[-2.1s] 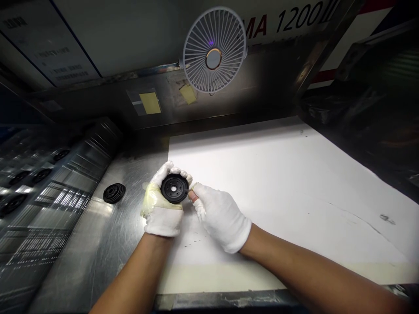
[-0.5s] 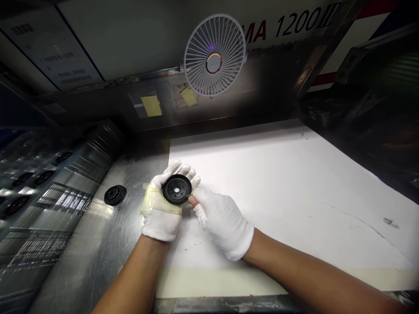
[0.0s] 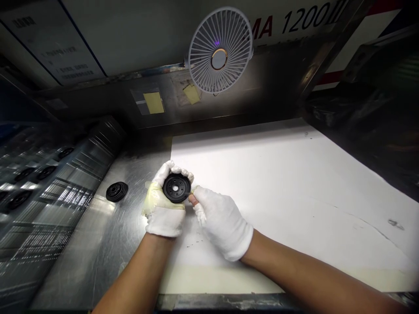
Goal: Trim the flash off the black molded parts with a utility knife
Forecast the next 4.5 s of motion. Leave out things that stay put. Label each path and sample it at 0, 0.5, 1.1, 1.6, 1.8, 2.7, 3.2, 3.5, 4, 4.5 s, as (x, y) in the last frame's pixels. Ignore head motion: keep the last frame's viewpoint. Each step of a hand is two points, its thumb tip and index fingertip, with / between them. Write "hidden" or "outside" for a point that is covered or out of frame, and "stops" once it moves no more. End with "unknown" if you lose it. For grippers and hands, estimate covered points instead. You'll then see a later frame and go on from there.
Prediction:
slim utility knife: (191, 194) (196, 189) (199, 191) (194, 196) (190, 201) (200, 195) (194, 200) (196, 197) (200, 194) (202, 195)
left hand: (171, 166)/(172, 166) (174, 169)/(180, 162) (175, 168)/(178, 166) (173, 168)/(174, 169) (172, 168)/(173, 167) (178, 170)/(185, 163) (177, 173)/(181, 161) (176, 168)/(178, 164) (177, 173)/(183, 164) (173, 168)/(175, 166)
right hand: (194, 198)/(194, 203) (200, 190)/(196, 194) (203, 192)/(202, 200) (198, 198)/(198, 206) (194, 202)/(195, 209) (201, 196)/(199, 199) (197, 201)/(196, 205) (199, 199)/(199, 204) (202, 198)/(200, 201) (203, 195)/(200, 208)

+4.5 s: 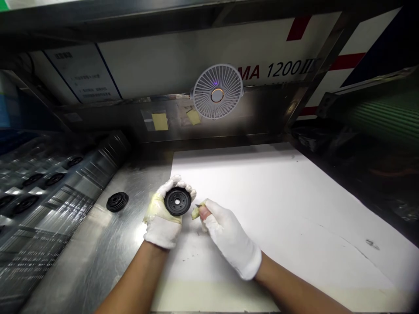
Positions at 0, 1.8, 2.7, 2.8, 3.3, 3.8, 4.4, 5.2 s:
black round molded part: (177, 201) (175, 183) (171, 194) (171, 194) (170, 194) (173, 195) (188, 189) (190, 204)
slim utility knife: (200, 207) (235, 180) (192, 216) (197, 210) (195, 216) (195, 228) (234, 189) (255, 198)
left hand: (176, 181)/(178, 179) (176, 168)/(168, 158) (168, 173)/(167, 172) (167, 173)/(167, 171) (166, 173)/(168, 171) (169, 176)/(172, 170) (181, 177)/(190, 174) (187, 186)/(203, 192)
right hand: (201, 207)/(197, 220) (238, 180)/(222, 183) (193, 215)/(193, 224) (196, 212)/(193, 216) (196, 214)/(195, 225) (198, 224)/(210, 240) (235, 173)/(230, 165) (221, 188)/(214, 187)

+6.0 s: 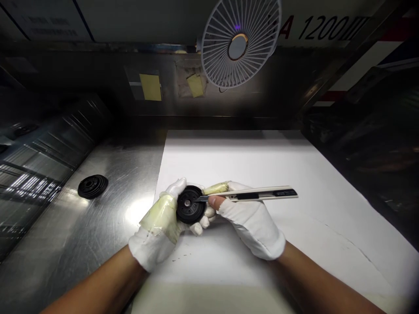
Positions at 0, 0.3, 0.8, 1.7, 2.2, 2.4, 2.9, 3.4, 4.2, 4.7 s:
black round molded part: (190, 204) (191, 205) (191, 208) (191, 206) (193, 204) (194, 202) (195, 202) (194, 202) (203, 226) (192, 210)
slim utility knife: (249, 194) (249, 195) (247, 195) (250, 197) (247, 183) (243, 188) (246, 195) (246, 192) (245, 193) (261, 177)
left hand: (188, 180)/(209, 195) (186, 183)/(207, 201) (190, 184)/(211, 201) (189, 184)/(208, 202) (202, 200)/(206, 183) (200, 203)/(201, 192) (199, 203)/(200, 191) (197, 202)/(199, 190) (208, 226)/(215, 220) (196, 212)/(207, 202)
right hand: (209, 195)/(211, 197) (210, 198)/(213, 196) (211, 200)/(214, 200) (210, 200)/(213, 198) (228, 181)/(227, 179) (223, 187)/(222, 186) (216, 194)/(218, 199) (218, 192)/(217, 195) (222, 206)/(226, 207) (246, 170)/(238, 164)

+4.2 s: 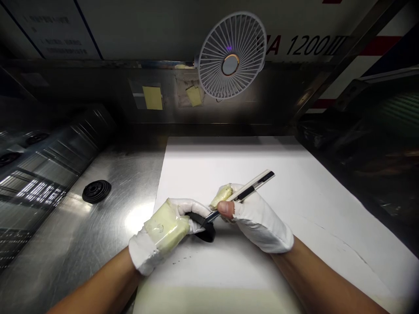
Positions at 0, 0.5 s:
black round molded part: (202, 227) (191, 211)
slim utility knife: (239, 195) (257, 181)
left hand: (206, 227)/(213, 221) (194, 213)/(204, 204)
right hand: (219, 207)/(223, 209) (242, 174)/(235, 169)

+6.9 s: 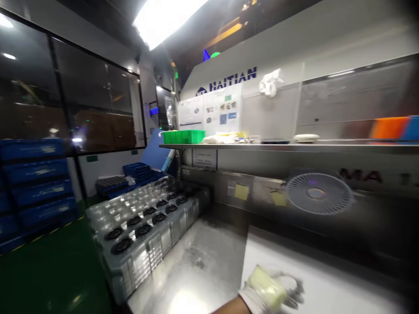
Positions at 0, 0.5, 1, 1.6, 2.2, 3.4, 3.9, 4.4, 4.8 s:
black round molded part: (293, 292) (276, 279) (269, 271) (270, 277) (275, 280) stops
slim utility knife: hidden outside (335, 290) (302, 290) (296, 296) (287, 302) (284, 299) (291, 298) (289, 301)
left hand: (297, 275)/(300, 281) (278, 261)/(283, 264) (271, 252)/(275, 255) (271, 259)/(270, 258) (272, 257)/(275, 259) (268, 258)/(264, 249) (268, 253)/(266, 252) (269, 257)/(269, 254) (267, 261)/(267, 253)

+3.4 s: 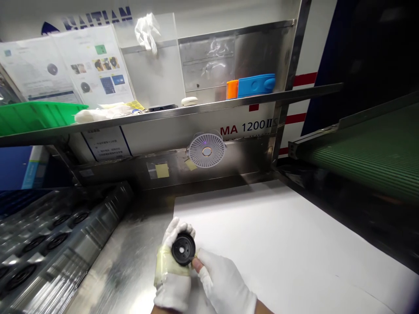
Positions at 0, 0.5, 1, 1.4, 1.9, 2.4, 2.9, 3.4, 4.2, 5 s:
slim utility knife: (195, 258) (193, 257) (198, 252) (196, 257) (195, 261) (192, 262) (194, 259) (198, 254) (193, 264) (193, 268)
right hand: (197, 259)/(195, 270) (197, 259)/(195, 268) (202, 253)/(200, 264) (199, 257)/(195, 265) (198, 261)/(195, 270) (198, 262)/(196, 273) (198, 261)/(198, 269) (201, 256)/(201, 264) (197, 264)/(197, 272) (196, 267)/(194, 276)

